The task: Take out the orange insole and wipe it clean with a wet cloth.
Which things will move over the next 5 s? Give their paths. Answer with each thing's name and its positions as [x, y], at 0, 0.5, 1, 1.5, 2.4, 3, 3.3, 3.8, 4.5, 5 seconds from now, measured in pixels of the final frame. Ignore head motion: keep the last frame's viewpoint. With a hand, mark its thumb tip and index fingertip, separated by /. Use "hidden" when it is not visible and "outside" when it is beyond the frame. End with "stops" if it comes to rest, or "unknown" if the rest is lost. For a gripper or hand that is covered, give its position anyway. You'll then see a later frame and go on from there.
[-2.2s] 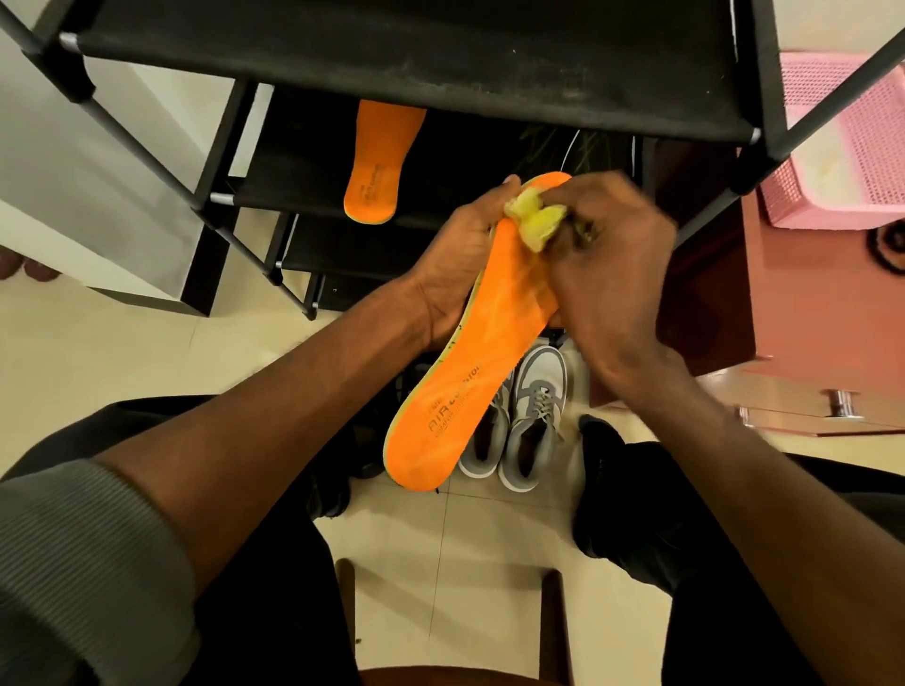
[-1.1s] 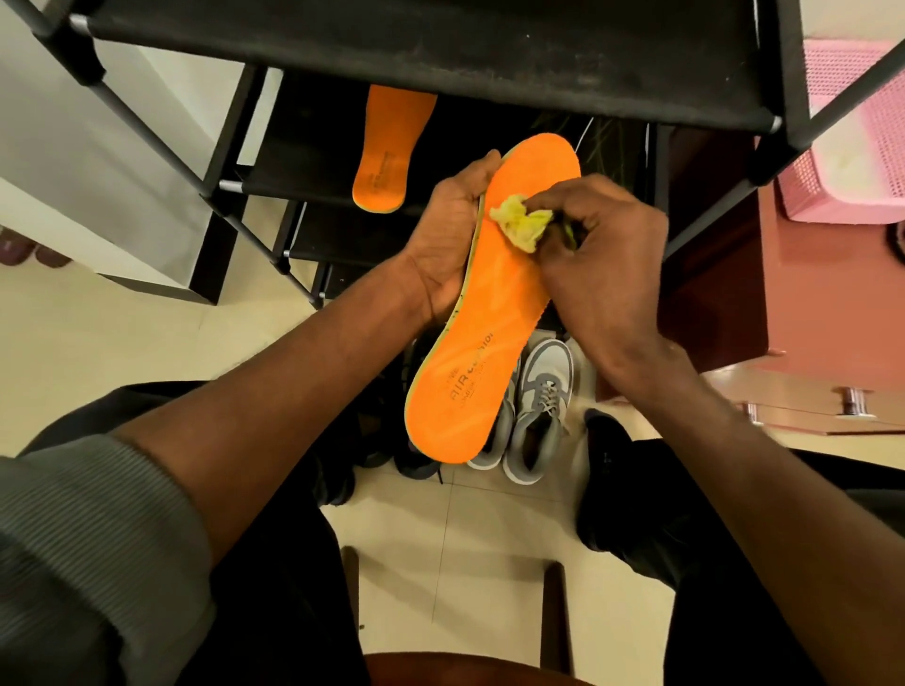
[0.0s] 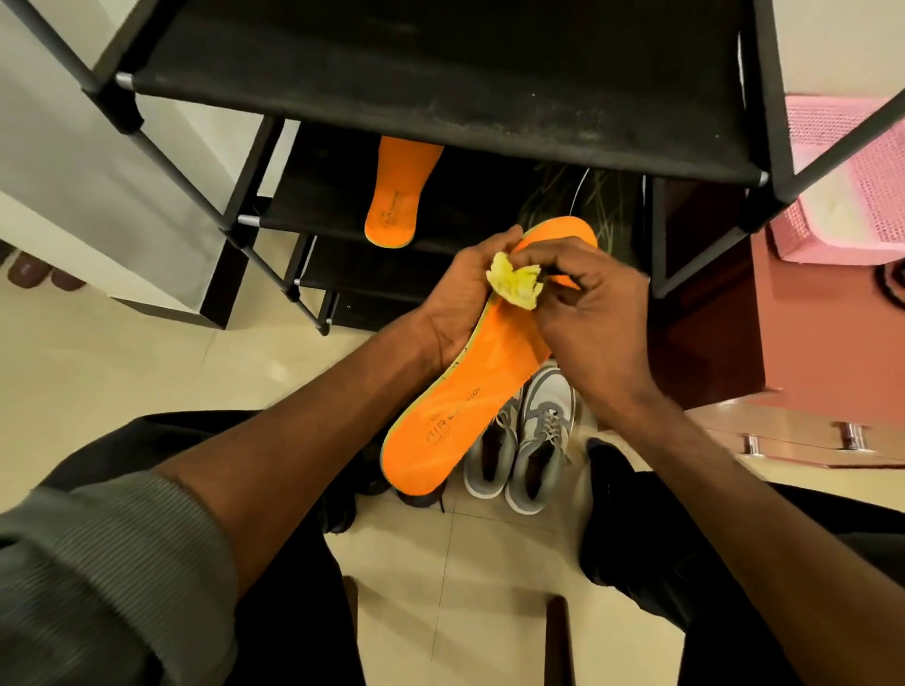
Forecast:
orange insole: [492, 354] [490, 342] [493, 355] [491, 354] [496, 363] [476, 347] [476, 345] [502, 336] [514, 328] [503, 324]
yellow cloth: [515, 281] [545, 263] [535, 267] [512, 289] [511, 304] [603, 254] [518, 293] [523, 282] [538, 270] [552, 248]
left hand: [522, 241]/[574, 274] [495, 222]/[553, 254] [514, 239]/[571, 273] [521, 235]/[573, 275] [512, 250]/[564, 287] [503, 236]/[541, 280] [503, 238]/[555, 269] [529, 271]/[551, 268] [527, 262]/[533, 249] [515, 218]/[554, 244]
right hand: [537, 283]/[518, 255] [552, 260]/[557, 244] [530, 273]/[535, 268] [511, 285]/[513, 263] [502, 303]/[511, 286] [595, 252]/[609, 233] [550, 303]/[518, 296] [542, 254]/[565, 248] [539, 272]/[556, 261] [526, 255]/[547, 249]

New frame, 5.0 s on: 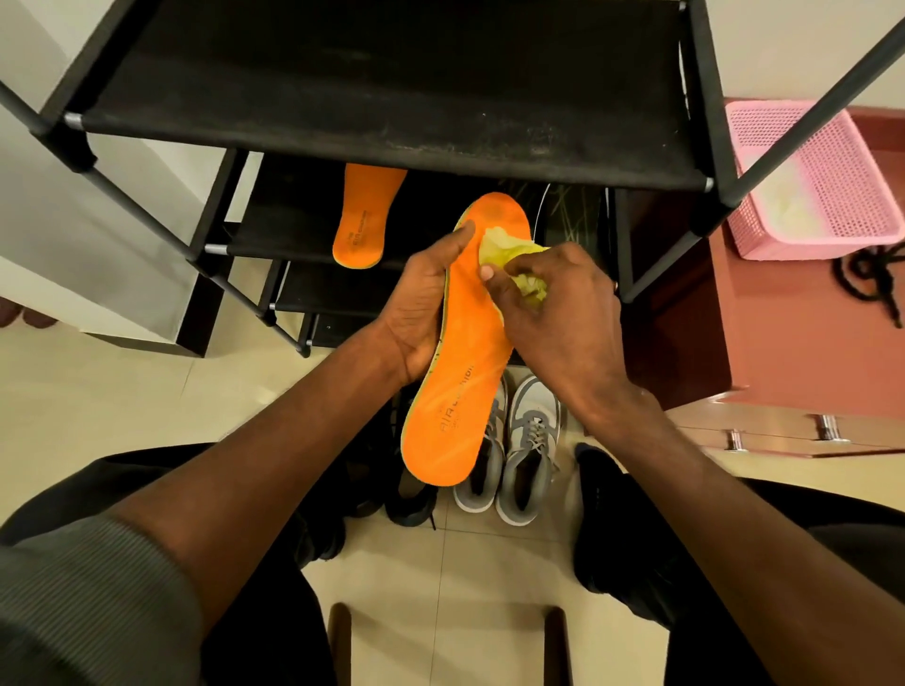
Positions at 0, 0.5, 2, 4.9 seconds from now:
orange insole: [471, 339] [469, 340] [448, 339] [441, 331]
yellow cloth: [512, 262] [508, 262] [446, 301] [450, 301]
left hand: [474, 235]/[516, 257] [465, 236]/[514, 259] [445, 238]/[499, 257] [456, 237]/[478, 269]
right hand: [486, 271]/[508, 263] [507, 292]/[501, 267] [459, 319]/[445, 309] [470, 314]/[448, 310]

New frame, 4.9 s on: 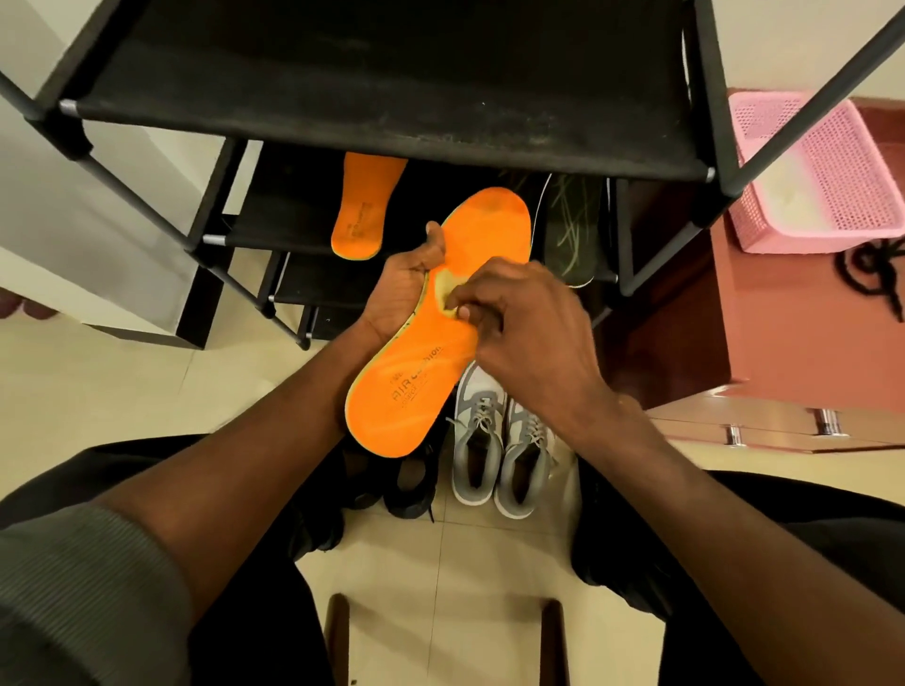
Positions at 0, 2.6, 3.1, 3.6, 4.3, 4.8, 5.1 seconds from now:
orange insole: [440, 322] hidden [472, 291] [488, 293] [488, 298] [467, 285] [466, 283]
yellow cloth: [448, 291] [458, 289] [472, 282] [512, 272] [528, 265] [480, 298] [469, 300]
right hand: [468, 305]/[446, 301] [468, 301]/[455, 290] [486, 307]/[468, 297] [525, 293]/[504, 282] [533, 280]/[515, 267] [501, 314]/[480, 305] [487, 314]/[466, 304]

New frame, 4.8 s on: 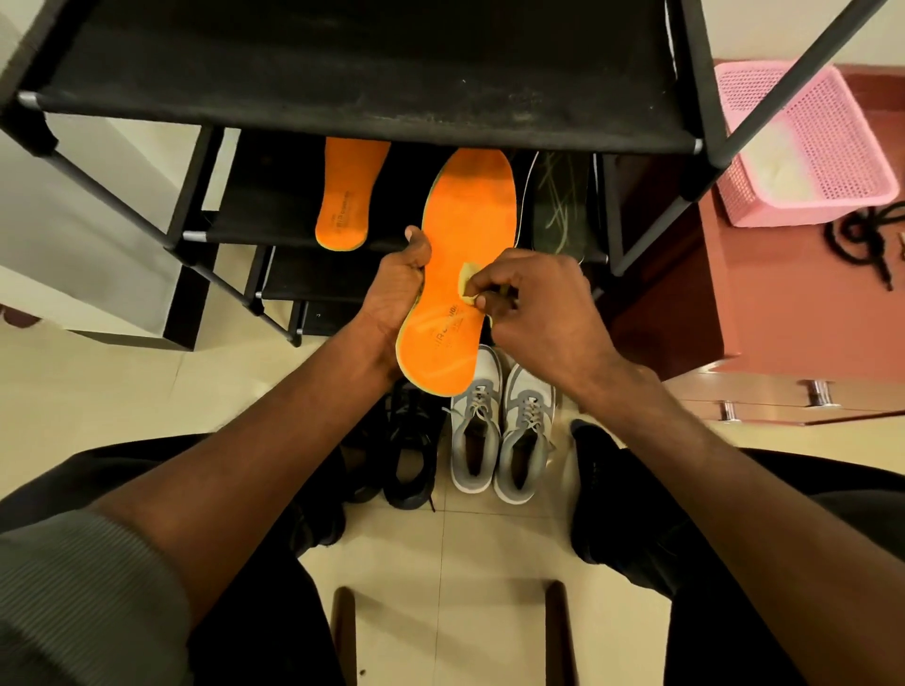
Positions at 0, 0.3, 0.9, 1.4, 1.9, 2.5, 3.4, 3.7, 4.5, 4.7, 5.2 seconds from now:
orange insole: [455, 270] [455, 268] [467, 265] [473, 279] [477, 272] [487, 315] [482, 258] [472, 243] [466, 245] [468, 248] [476, 243]
yellow cloth: [470, 283] [458, 285] [469, 275] [446, 289] [466, 282] [503, 242] [505, 260] [452, 268] [426, 283] [416, 295] [450, 262]
left hand: [426, 233]/[461, 252] [421, 232]/[460, 249] [437, 221]/[487, 242] [452, 239]/[499, 262] [454, 236]/[495, 260] [485, 246]/[532, 264] [467, 231]/[516, 254] [439, 218]/[506, 240] [434, 227]/[489, 245] [442, 231]/[480, 251] [446, 231]/[490, 250]
right hand: [491, 298]/[469, 290] [477, 298]/[455, 289] [481, 296]/[460, 286] [459, 308]/[441, 299] [479, 297]/[463, 285] [510, 249]/[496, 238] [511, 271]/[494, 257] [461, 282]/[449, 272] [446, 299]/[430, 294] [439, 316]/[418, 311] [471, 280]/[450, 273]

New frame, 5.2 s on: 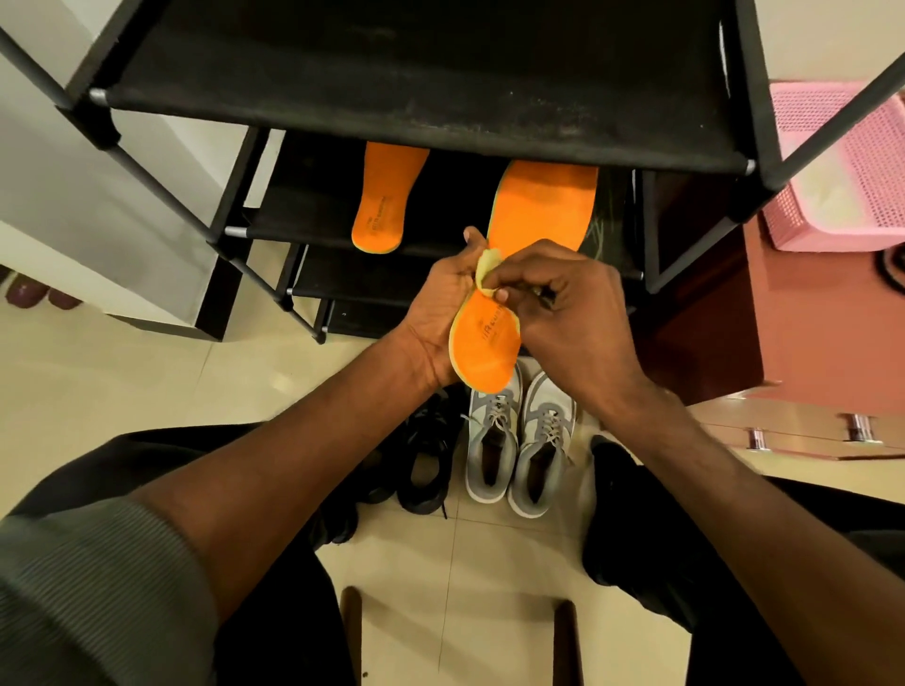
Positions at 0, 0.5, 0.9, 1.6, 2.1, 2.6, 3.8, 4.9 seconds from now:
yellow cloth: [488, 272] [500, 268] [479, 283] [461, 298] [456, 305] [469, 298] [520, 276] [468, 316]
left hand: [484, 241]/[530, 262] [495, 242]/[537, 270] [479, 229]/[536, 249] [473, 230]/[528, 243] [479, 238]/[519, 257] [478, 236]/[530, 256] [481, 235]/[522, 249] [486, 243]/[538, 262]
right hand: [507, 291]/[487, 282] [517, 288]/[497, 275] [500, 303]/[479, 295] [491, 314]/[465, 309] [484, 326]/[459, 322] [492, 314]/[470, 307] [535, 291]/[519, 282] [487, 331]/[468, 324]

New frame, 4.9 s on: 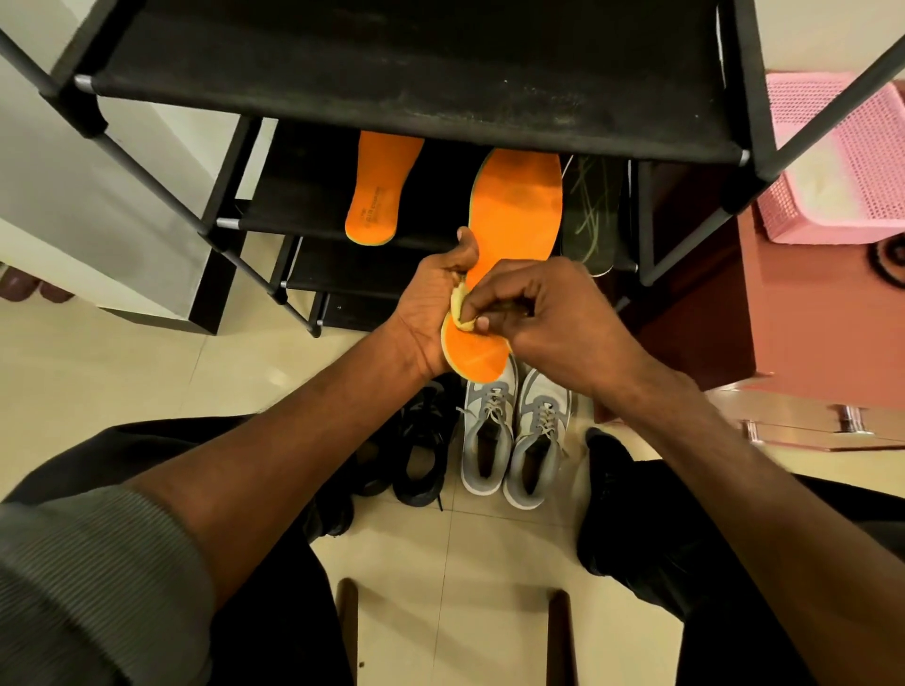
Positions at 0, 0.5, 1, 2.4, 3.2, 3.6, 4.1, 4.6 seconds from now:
orange insole: [502, 255] [496, 257] [495, 257] [503, 249] [540, 228] [534, 227] [509, 218] [502, 218]
yellow cloth: [461, 307] [446, 312] [469, 300] [503, 272] [468, 282] [468, 299] [475, 285] [465, 281]
left hand: [479, 233]/[531, 253] [480, 235]/[526, 255] [471, 234]/[521, 250] [487, 227]/[525, 248] [493, 231]/[549, 265] [495, 234]/[542, 276] [466, 223]/[524, 240] [466, 221]/[518, 243]
right hand: [480, 322]/[461, 315] [468, 330]/[450, 322] [485, 318]/[471, 308] [511, 287]/[498, 275] [483, 301]/[467, 291] [492, 308]/[469, 304] [501, 305]/[475, 298] [494, 296]/[466, 290]

